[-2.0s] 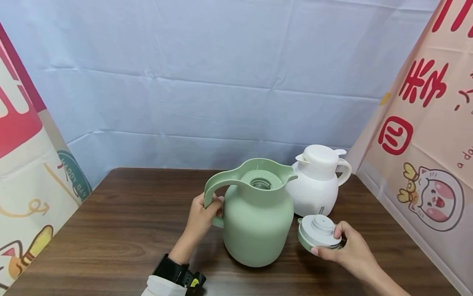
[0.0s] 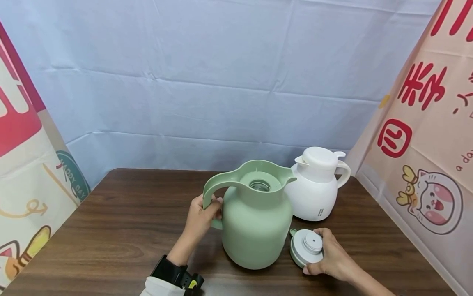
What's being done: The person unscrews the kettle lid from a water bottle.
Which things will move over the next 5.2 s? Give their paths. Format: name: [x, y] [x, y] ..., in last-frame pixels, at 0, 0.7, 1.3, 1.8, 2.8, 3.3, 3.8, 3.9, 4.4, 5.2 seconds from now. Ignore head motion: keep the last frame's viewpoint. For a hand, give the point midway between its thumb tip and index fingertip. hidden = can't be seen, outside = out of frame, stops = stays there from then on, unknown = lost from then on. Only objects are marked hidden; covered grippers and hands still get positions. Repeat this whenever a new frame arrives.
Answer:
green thermal kettle: [256, 218] [256, 218] [252, 216] [238, 206] [224, 186] [223, 177] [222, 167] [222, 166] stops
green and white kettle lid: [307, 248] [307, 248] [298, 243] [285, 233] [265, 208] [260, 198] [258, 190] [258, 187] [258, 182] [258, 183]
left hand: [224, 205] [222, 204] [214, 199] [202, 192] [191, 178] [192, 170] [197, 163] stops
right hand: [315, 249] [315, 250] [305, 245] [292, 235] [273, 209] [269, 198] [267, 190] [266, 188] [266, 184] [267, 184]

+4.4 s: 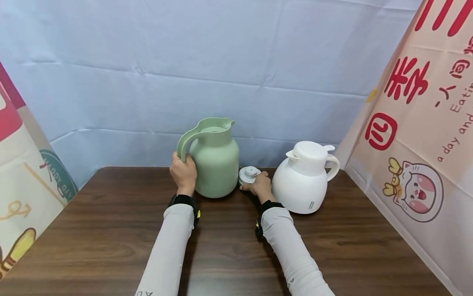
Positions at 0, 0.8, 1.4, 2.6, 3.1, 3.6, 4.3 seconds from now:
left hand: [191, 156] [190, 158] [192, 158] [202, 193] [216, 199] [228, 201] [241, 203]
right hand: [258, 180] [259, 179] [259, 182] [260, 197] [265, 204] [278, 210] [308, 209]

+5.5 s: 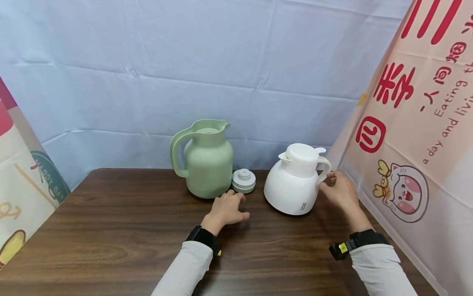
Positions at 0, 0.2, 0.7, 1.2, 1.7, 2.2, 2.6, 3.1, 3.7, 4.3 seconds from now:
white thermal kettle: [293, 184] [293, 184] [293, 184] [296, 185] [296, 187] [295, 187] [295, 187] [290, 192] [284, 200] [278, 207]
white kettle lid: [302, 152] [302, 152] [302, 152] [302, 152] [305, 155] [304, 154] [303, 155] [299, 159] [293, 165] [286, 172]
left hand: [253, 206] [256, 207] [263, 208] [269, 208] [271, 208] [271, 208] [269, 208] [263, 212] [254, 213] [242, 216]
right hand: [329, 179] [333, 173] [332, 159] [331, 167] [334, 176] [333, 177] [331, 177] [328, 180] [325, 185] [320, 192]

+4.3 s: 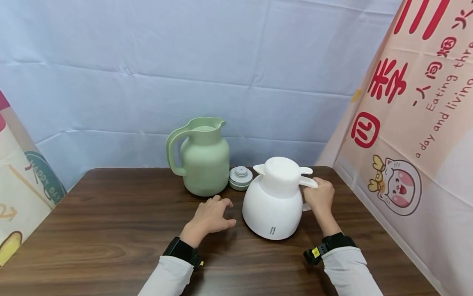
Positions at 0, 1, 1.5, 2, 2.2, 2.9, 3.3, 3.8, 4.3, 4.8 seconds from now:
white thermal kettle: [274, 204] [262, 212] [249, 218] [239, 222] [235, 224] [224, 226] stops
white kettle lid: [282, 169] [269, 175] [255, 180] [243, 183] [239, 185] [227, 187] stops
left hand: [239, 214] [222, 221] [209, 225] [196, 227] [192, 229] [183, 232] [183, 233] [186, 228] [190, 202] [209, 193]
right hand: [316, 188] [301, 194] [286, 198] [277, 201] [272, 202] [262, 203] stops

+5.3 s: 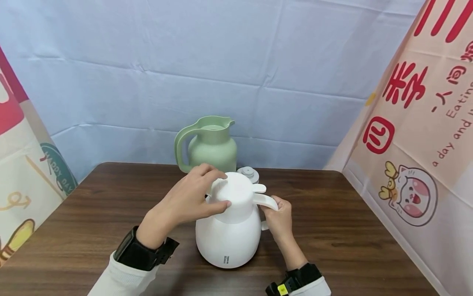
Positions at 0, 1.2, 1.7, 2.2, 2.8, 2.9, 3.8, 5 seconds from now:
left hand: [232, 192] [256, 187] [259, 185] [261, 185] [261, 183] [260, 182] [259, 180] [255, 180]

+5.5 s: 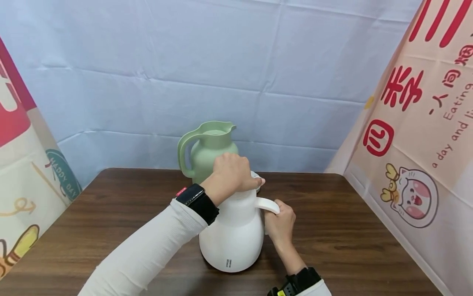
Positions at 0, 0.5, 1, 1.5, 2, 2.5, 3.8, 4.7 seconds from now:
left hand: [257, 181] [256, 177] [254, 173] [250, 172] [245, 175] [242, 172] [243, 170] [232, 172]

